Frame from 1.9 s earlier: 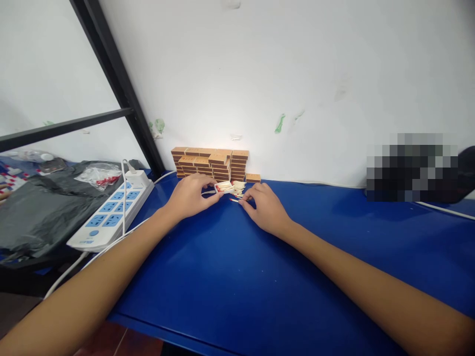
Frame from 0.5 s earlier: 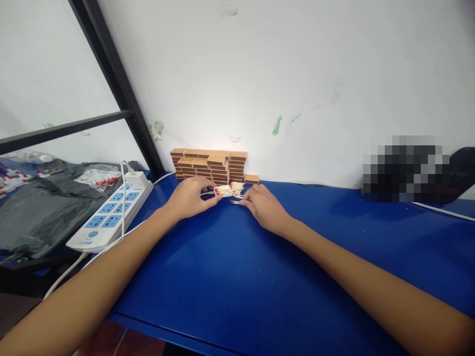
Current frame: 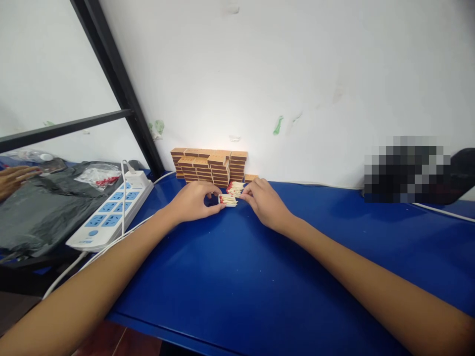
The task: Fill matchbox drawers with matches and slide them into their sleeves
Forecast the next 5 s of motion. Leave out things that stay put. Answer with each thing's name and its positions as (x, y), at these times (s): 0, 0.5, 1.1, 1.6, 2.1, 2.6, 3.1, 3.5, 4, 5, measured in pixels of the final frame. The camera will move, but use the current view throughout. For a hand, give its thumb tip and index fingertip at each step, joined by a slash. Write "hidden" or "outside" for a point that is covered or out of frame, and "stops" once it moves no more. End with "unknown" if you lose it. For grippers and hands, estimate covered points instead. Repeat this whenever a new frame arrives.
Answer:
white matchbox drawer with matches: (228, 200) (229, 202) (228, 203) (229, 207) (228, 206) (226, 206) (227, 205) (226, 207) (232, 208) (231, 209)
red-tipped wooden match: hidden (241, 196) (239, 197) (237, 199) (239, 200) (235, 201) (238, 201) (238, 202) (231, 202) hidden
left hand: (224, 206)/(223, 199) (226, 208)/(225, 202) (225, 210)/(224, 204) (225, 211)/(224, 205) (224, 211)/(224, 206) (221, 211)/(220, 206) (221, 211)/(219, 207) (221, 211)/(220, 207) (227, 214)/(228, 206) (228, 214)/(227, 207)
right hand: (242, 194)/(244, 197) (247, 191)/(248, 195) (244, 199)/(246, 201) (243, 199)/(245, 201) (247, 197)/(249, 200) (243, 201)/(243, 200) (244, 200)/(245, 202) (245, 198)/(247, 201) (238, 201)/(238, 203) (238, 205)/(234, 208)

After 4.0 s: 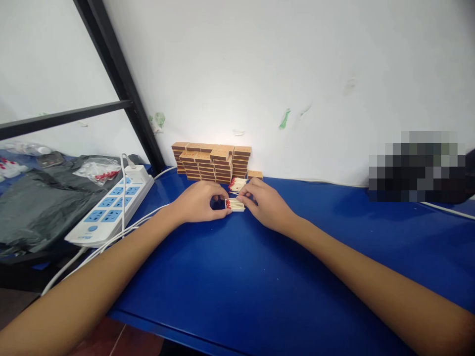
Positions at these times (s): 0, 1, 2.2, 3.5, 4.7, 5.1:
right hand: (241, 198)/(241, 200) (241, 202)/(237, 205) (261, 185)/(259, 187) (244, 198)/(240, 193) (244, 196)/(237, 190) (243, 196)/(237, 190)

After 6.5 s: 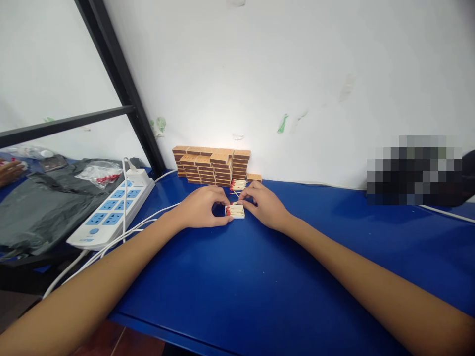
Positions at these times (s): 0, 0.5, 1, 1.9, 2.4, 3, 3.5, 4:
left hand: (232, 219)/(231, 210) (232, 216)/(229, 208) (232, 214)/(229, 207) (232, 218)/(231, 209) (231, 209)/(231, 208) (233, 216)/(232, 208) stops
right hand: (241, 201)/(240, 202) (241, 197)/(243, 197) (237, 205)/(237, 206) (238, 207)/(236, 206) (240, 204)/(240, 203) (238, 202)/(233, 203) (237, 209)/(227, 213) (257, 190)/(252, 190)

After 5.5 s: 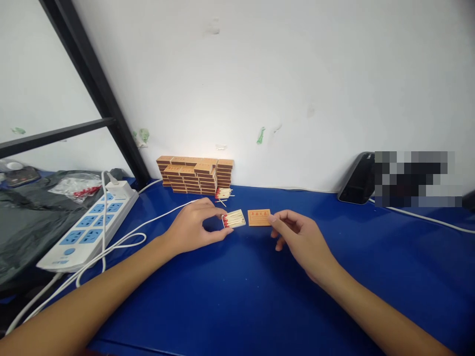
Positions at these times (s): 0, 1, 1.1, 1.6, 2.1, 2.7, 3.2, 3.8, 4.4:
left hand: (229, 229)/(228, 215) (231, 232)/(235, 213) (231, 232)/(236, 213) (232, 230)/(234, 213) (232, 232)/(233, 212) (232, 228)/(241, 208) (232, 230)/(245, 213) (233, 234)/(241, 216) (233, 232)/(240, 211)
right hand: (266, 213)/(269, 225) (267, 217)/(264, 207) (266, 217)/(261, 208) (266, 218)/(261, 211) stops

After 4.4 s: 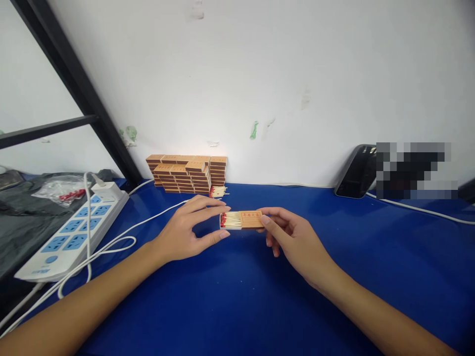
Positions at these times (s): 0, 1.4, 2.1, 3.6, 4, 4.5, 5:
white matchbox drawer with matches: (231, 221) (233, 216) (231, 218) (234, 227) (233, 227) (233, 230) (232, 247)
orange matchbox sleeve: (252, 219) (254, 217) (252, 219) (254, 223) (253, 227) (252, 227) (252, 240)
left hand: (226, 233)/(233, 211) (226, 227)/(232, 205) (226, 229)/(231, 212) (227, 237)/(240, 227) (226, 235)/(242, 230) (228, 240)/(241, 226) (237, 282)/(244, 221)
right hand: (260, 214)/(257, 214) (262, 213)/(258, 213) (260, 216)/(255, 216) (262, 215)/(258, 217) (256, 218)/(251, 221) (257, 219)/(247, 219) (253, 238)/(243, 218)

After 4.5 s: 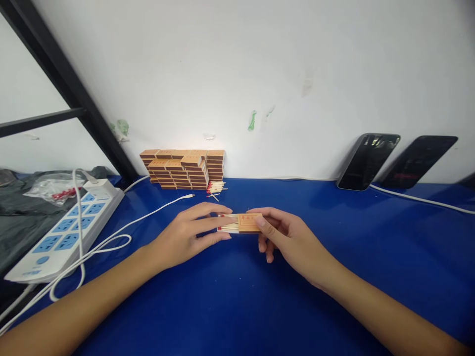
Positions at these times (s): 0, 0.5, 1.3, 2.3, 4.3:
white matchbox drawer with matches: (229, 225) (229, 243) (225, 264) hidden hidden
orange matchbox sleeve: (250, 222) (249, 235) (239, 257) (159, 156) (171, 154)
left hand: (225, 236)/(238, 222) (234, 279)/(241, 216) (240, 289)/(247, 224) (169, 167)/(155, 135) unknown
right hand: (254, 214)/(245, 214) (250, 233)/(241, 213) (235, 265)/(226, 230) (248, 232)/(242, 204) (242, 236)/(237, 232)

